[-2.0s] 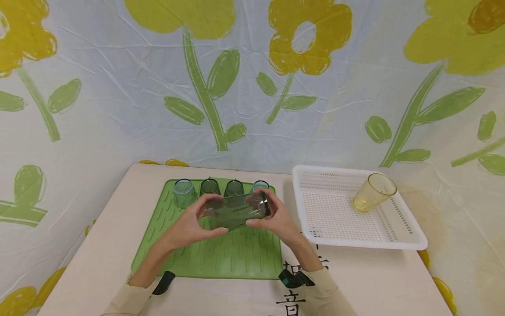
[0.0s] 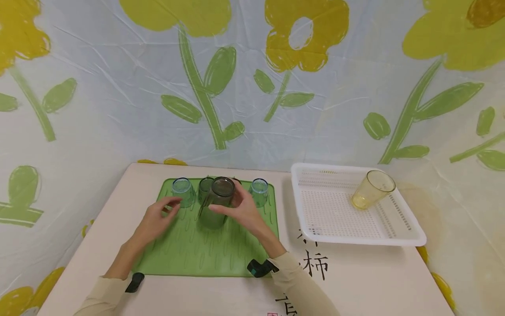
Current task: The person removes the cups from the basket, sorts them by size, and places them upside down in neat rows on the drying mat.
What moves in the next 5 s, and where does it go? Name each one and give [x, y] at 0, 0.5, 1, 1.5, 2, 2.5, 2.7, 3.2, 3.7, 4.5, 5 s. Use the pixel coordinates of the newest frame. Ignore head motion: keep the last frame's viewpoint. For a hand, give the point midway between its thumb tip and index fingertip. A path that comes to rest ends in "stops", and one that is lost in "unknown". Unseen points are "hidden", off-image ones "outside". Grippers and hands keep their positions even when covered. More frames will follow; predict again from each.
large dark green cup: [216, 203] [205, 208] [192, 217] [185, 228] [183, 233] stops
left hand: [180, 204] [165, 204] [162, 203] [164, 205] stops
right hand: [216, 194] [202, 199] [189, 208] [180, 223] [177, 228] [180, 229] [187, 226] [206, 218] [233, 208] [290, 191] [320, 183]

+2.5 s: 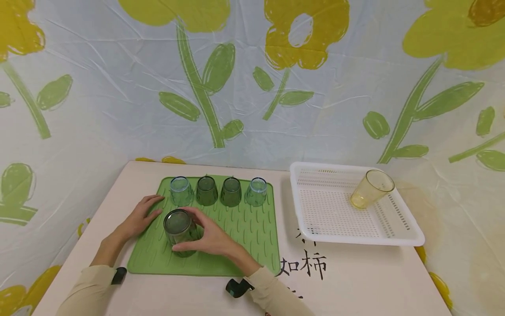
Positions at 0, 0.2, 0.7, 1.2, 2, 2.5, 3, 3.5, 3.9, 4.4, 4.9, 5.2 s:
right hand: [178, 228] [184, 225] [204, 217] [231, 207] [289, 191] [319, 183] [345, 177] [373, 172] [385, 173] [388, 182] [382, 186] [376, 185]

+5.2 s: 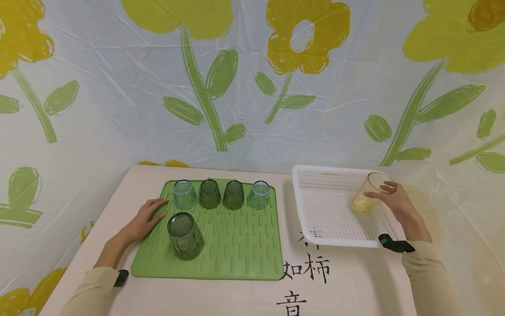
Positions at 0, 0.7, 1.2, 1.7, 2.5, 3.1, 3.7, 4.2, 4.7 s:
large yellow cup: [372, 193] [373, 196] [373, 198] [369, 199] [361, 200] [348, 198] [323, 198] [301, 201] [279, 207]
left hand: [166, 209] [166, 209] [165, 209] [163, 204] [172, 193] [189, 191] [216, 196] [241, 204] [260, 208]
right hand: [379, 187] [380, 185] [379, 186] [375, 189] [365, 191] [350, 192] [326, 194] [303, 197] [280, 204]

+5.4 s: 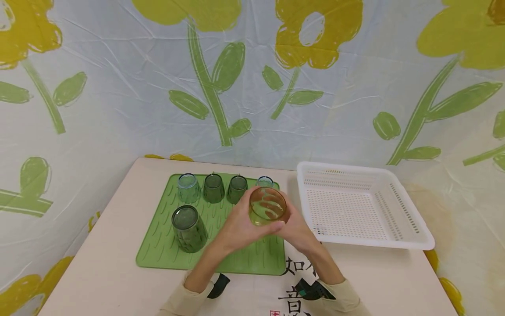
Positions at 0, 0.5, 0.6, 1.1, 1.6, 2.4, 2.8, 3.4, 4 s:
large yellow cup: [267, 208] [263, 207] [262, 207] [257, 210] [261, 215] [258, 217] [255, 220] [258, 225] [259, 229]
left hand: [272, 204] [269, 203] [267, 203] [255, 202] [251, 214] [253, 227] [252, 228] [253, 233] [252, 233]
right hand: [266, 209] [252, 222] [250, 224] [262, 221] [276, 217] [270, 207] [263, 209] [257, 220] [257, 224]

